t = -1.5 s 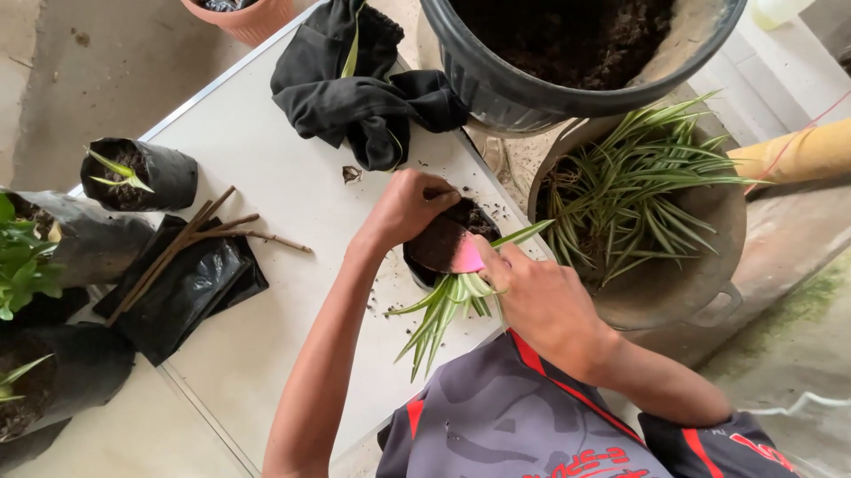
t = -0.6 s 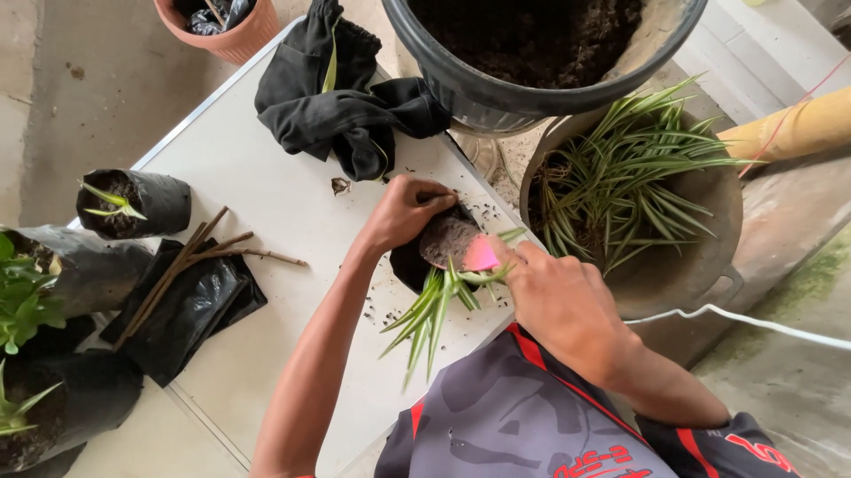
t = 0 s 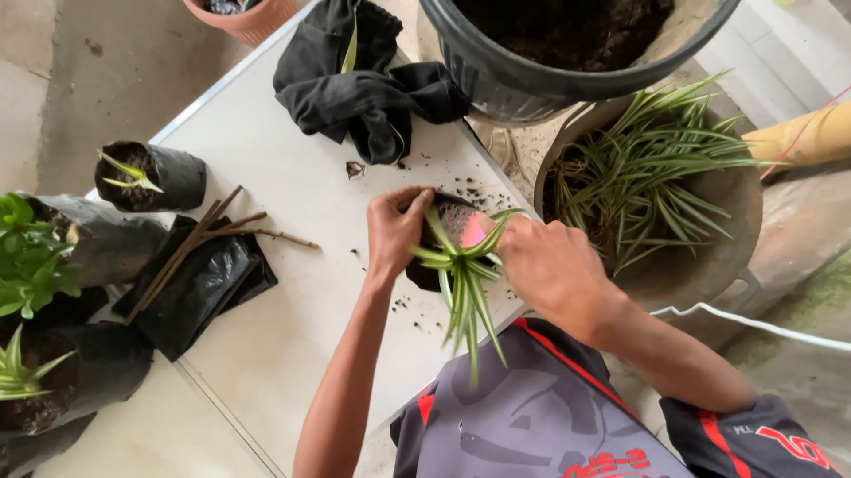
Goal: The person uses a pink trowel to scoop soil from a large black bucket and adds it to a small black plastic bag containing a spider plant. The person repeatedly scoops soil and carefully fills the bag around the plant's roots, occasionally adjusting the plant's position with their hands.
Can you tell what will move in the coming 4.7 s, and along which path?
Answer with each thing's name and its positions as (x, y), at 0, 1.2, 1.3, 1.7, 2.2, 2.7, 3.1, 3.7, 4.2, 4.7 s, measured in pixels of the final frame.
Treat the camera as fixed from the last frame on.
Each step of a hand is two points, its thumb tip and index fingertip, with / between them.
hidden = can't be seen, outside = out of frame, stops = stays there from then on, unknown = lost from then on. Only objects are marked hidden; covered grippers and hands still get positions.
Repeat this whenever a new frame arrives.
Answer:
pink trowel: (475, 230) (564, 189) (565, 188) (567, 193) (503, 249) (481, 260) (507, 245) (566, 71) outside outside
spider plant in small black plastic bag: (448, 250) (450, 237) (450, 238) (450, 231) (447, 231) (445, 233) (448, 232) (442, 234) (448, 239) (448, 239)
left hand: (430, 190)/(435, 184) (433, 242)/(407, 204) (445, 270)/(436, 233) (456, 228)/(454, 218) (443, 206)/(438, 195) (441, 207)/(452, 222) (444, 208)/(445, 228) (445, 219)/(454, 211) (395, 193)/(424, 166) outside
right hand: (520, 244)/(517, 254) (598, 212)/(584, 178) (601, 211)/(585, 177) (601, 214)/(590, 179) (528, 252)/(514, 236) (495, 277)/(502, 250) (524, 237)/(503, 223) (597, 93)/(617, 45) outside outside

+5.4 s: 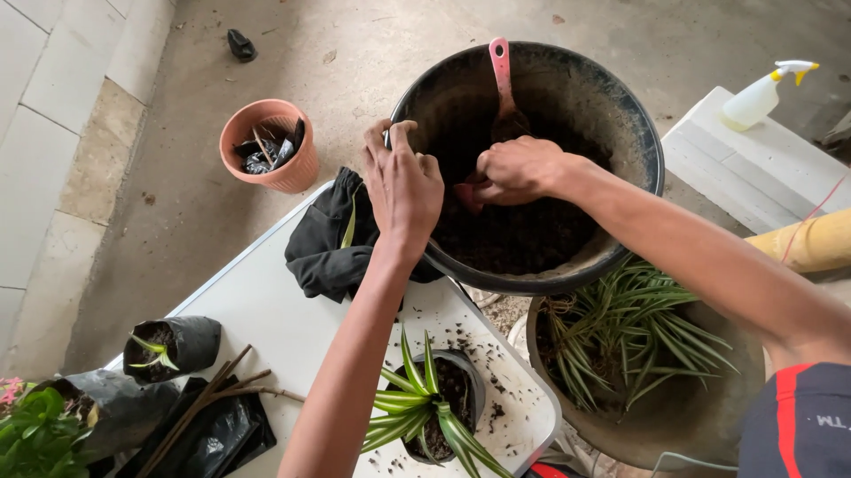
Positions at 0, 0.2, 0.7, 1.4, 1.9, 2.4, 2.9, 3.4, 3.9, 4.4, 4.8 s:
pink trowel: (467, 195) (472, 201) (470, 155) (478, 127) (480, 127) (461, 159) (471, 153) (475, 160) (474, 139) (508, 181) (519, 286)
left hand: (416, 161)/(413, 129) (412, 160)/(412, 130) (407, 159)/(412, 130) (401, 146)/(404, 123) (404, 150)/(406, 127) (399, 138)/(404, 122) (400, 136)/(404, 124) (400, 138)/(406, 124) (377, 180)/(374, 153) (428, 472)/(395, 404) (453, 415)/(439, 385)
right hand: (466, 198)/(501, 193) (466, 200)/(492, 200) (473, 144)/(485, 160) (491, 117)/(501, 130) (493, 116)/(500, 128) (469, 150)/(475, 155) (474, 152)/(482, 153) (476, 153)/(486, 152) (490, 130)/(495, 149) (522, 181)/(504, 174) (541, 297)/(512, 259)

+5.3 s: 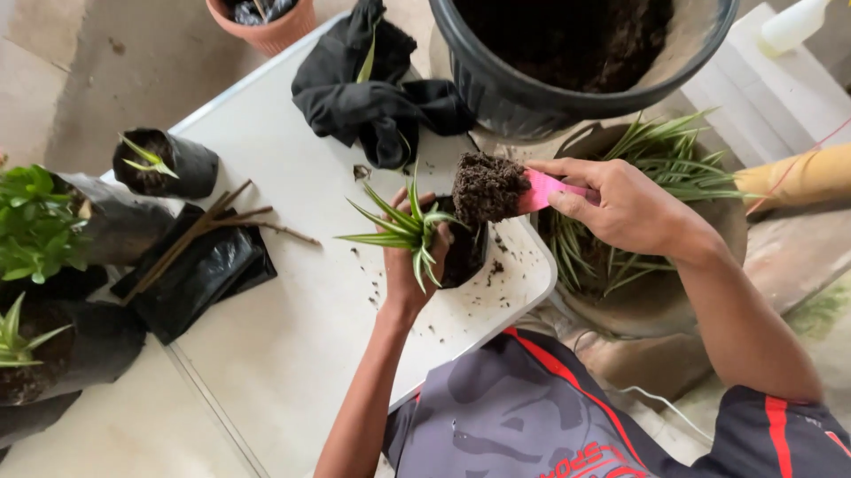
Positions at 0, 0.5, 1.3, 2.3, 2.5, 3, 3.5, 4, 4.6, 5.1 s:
pink trowel: (529, 190) (506, 215) (479, 220) (494, 220) (488, 213) (473, 219) (497, 237) (500, 258) (503, 255) (496, 226)
left hand: (444, 223)/(443, 232) (440, 231)/(439, 231) (442, 232)/(440, 235) (440, 235)/(441, 234) (443, 238)/(442, 237) (443, 239)/(440, 238) (436, 240)/(443, 240) (449, 225)/(447, 217) (452, 238)/(444, 208) (412, 209)/(429, 187)
right hand: (555, 198)/(523, 168) (535, 235)/(514, 197) (529, 272)/(496, 238) (531, 248)/(513, 217) (531, 242)/(496, 221) (533, 245)/(486, 224) (534, 250)/(516, 222) (530, 271)/(511, 243) (522, 263)/(500, 235) (519, 238)/(502, 207)

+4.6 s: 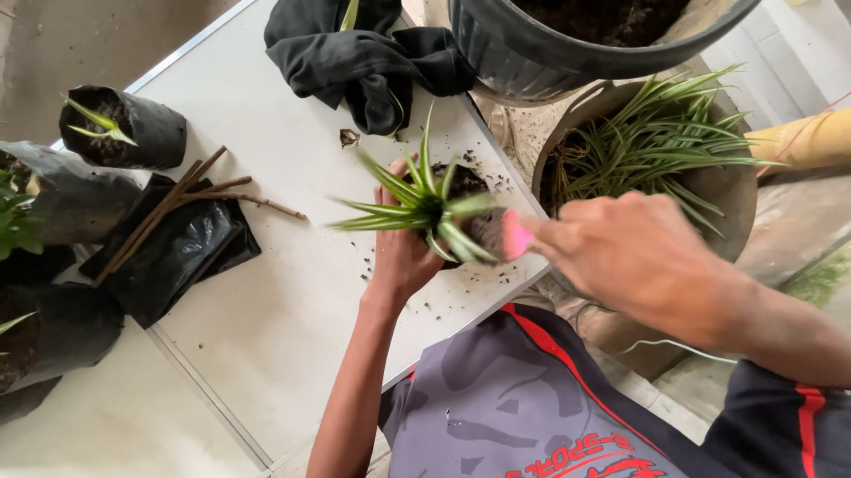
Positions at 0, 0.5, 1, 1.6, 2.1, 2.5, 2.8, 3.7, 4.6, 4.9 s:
pink trowel: (511, 235) (503, 202) (538, 205) (482, 221) (454, 215) (453, 217) (469, 221) (483, 244) stops
spider plant in small black plastic bag: (443, 214) (440, 217) (450, 234) (445, 232) (441, 232) (446, 233) (450, 233) (454, 252) (447, 248) (446, 248)
left hand: (455, 215)/(445, 181) (410, 183)/(428, 156) (457, 263)/(463, 223) (481, 304)/(469, 267) (348, 208)/(369, 170) (450, 240)/(418, 176) (419, 189)/(421, 176) (454, 204)/(457, 173) (427, 199)/(433, 192) (447, 202)/(452, 198)
right hand: (532, 244)/(507, 212) (530, 217)/(510, 181) (577, 231)/(561, 192) (516, 244)/(501, 205) (492, 230)/(477, 206) (484, 225)/(472, 201) (505, 237)/(492, 212) (513, 275)/(498, 235) (509, 264)/(501, 249) (518, 268)/(492, 252)

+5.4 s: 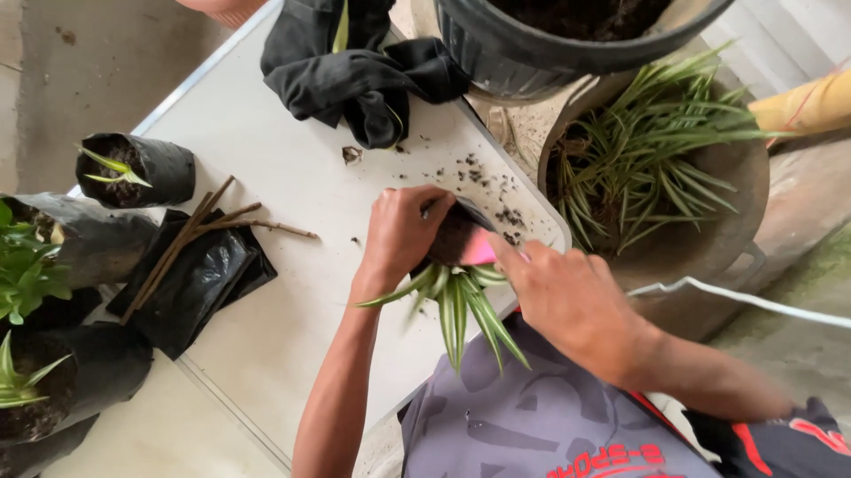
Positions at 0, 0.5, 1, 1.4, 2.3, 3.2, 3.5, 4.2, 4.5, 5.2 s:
pink trowel: (473, 247) (474, 253) (481, 251) (562, 179) outside outside outside outside outside outside
left hand: (450, 201)/(452, 202) (409, 223)/(408, 222) (434, 213)/(439, 210) (413, 147)/(416, 121) outside outside outside outside (495, 25)/outside (490, 41)/outside
right hand: (534, 277)/(496, 236) (527, 279)/(495, 240) (530, 281)/(499, 241) (616, 205)/(600, 158) outside outside outside outside outside outside

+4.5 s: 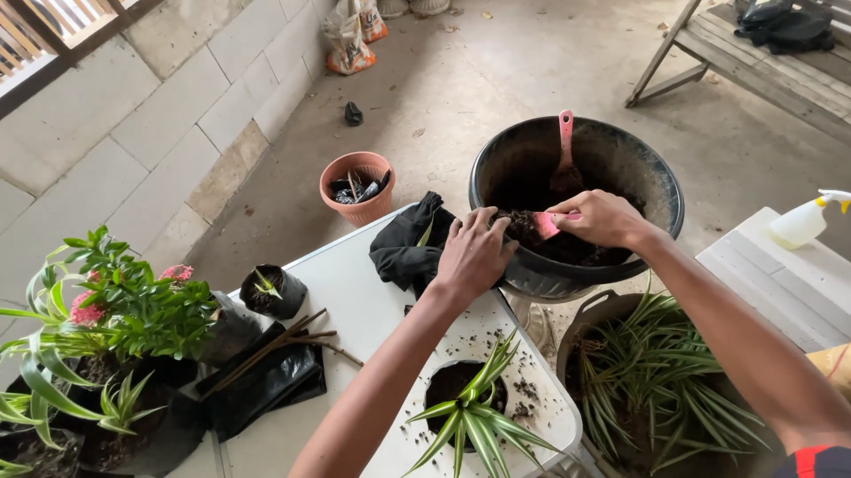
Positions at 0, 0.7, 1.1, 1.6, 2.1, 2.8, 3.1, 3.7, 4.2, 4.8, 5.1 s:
pink trowel: (543, 223) (546, 231) (550, 225) (554, 231) (553, 230) (561, 234) (570, 236) (589, 232) (571, 306) (509, 367) (489, 376)
left hand: (515, 245)/(508, 218) (509, 252)/(499, 218) (513, 252)/(500, 220) (515, 259)/(504, 223) (513, 257)/(503, 221) (514, 257)/(504, 223) (486, 273)/(472, 229) (458, 456)/(459, 384) (475, 399)/(469, 394) (462, 394)/(455, 391) (462, 399)/(456, 396)
right hand: (551, 218)/(544, 215) (558, 227)/(549, 224) (560, 222)/(548, 216) (562, 228)/(555, 222) (560, 226)/(554, 218) (574, 241)/(565, 220) (583, 250)/(573, 227) (605, 241)/(592, 218) (588, 316)/(572, 289) (538, 397)/(515, 353) (538, 399)/(498, 381)

